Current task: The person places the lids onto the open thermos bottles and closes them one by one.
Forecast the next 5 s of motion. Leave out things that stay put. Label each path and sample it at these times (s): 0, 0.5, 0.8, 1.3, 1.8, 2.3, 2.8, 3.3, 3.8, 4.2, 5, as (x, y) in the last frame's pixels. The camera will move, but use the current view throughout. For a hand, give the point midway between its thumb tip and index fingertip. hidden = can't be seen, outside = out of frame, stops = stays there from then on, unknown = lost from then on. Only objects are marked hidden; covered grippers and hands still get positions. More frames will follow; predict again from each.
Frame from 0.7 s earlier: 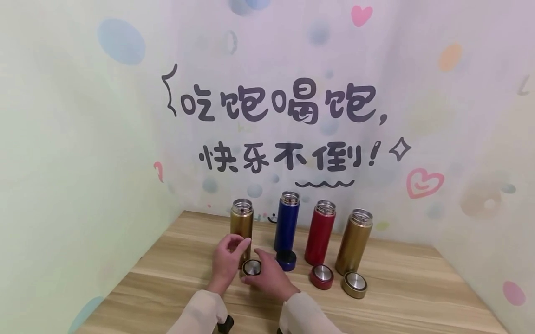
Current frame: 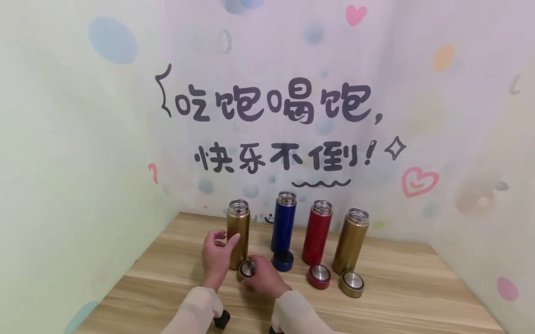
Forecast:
gold thermos bottle: (238, 234) (238, 234) (238, 234) (239, 233) (238, 234) (240, 236) (246, 240) (252, 242) (260, 243) (264, 243) (267, 243)
gold thermos lid with steel top: (247, 271) (247, 271) (247, 270) (247, 270) (250, 269) (260, 271) (275, 272) (284, 268) (293, 267) (296, 264) (295, 247)
left hand: (231, 233) (235, 229) (238, 228) (238, 229) (238, 228) (240, 230) (245, 235) (252, 237) (259, 237) (263, 237) (266, 239)
right hand: (244, 270) (244, 269) (244, 269) (244, 270) (248, 268) (254, 269) (268, 269) (277, 265) (287, 263) (290, 260) (290, 244)

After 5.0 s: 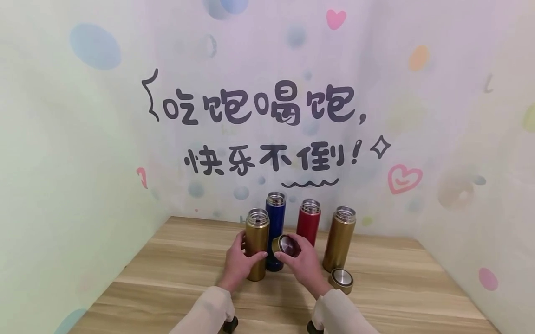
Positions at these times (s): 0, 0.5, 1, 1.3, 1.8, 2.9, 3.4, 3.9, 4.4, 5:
gold thermos lid with steel top: (284, 246) (281, 234) (275, 222) (270, 214) (265, 209) (260, 210) stops
right hand: (280, 243) (280, 232) (274, 219) (269, 210) (265, 203) (256, 202) (256, 204) (255, 205) (254, 208) (256, 210)

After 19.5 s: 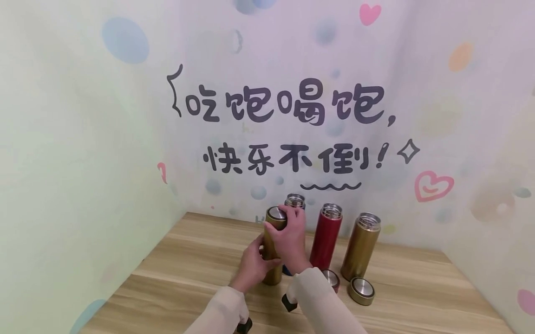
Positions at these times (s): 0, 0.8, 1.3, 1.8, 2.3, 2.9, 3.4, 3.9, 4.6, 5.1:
right hand: (270, 213) (272, 213) (270, 213) (269, 213) (273, 214) (272, 213) (272, 214) (272, 214) (275, 214) (291, 227)

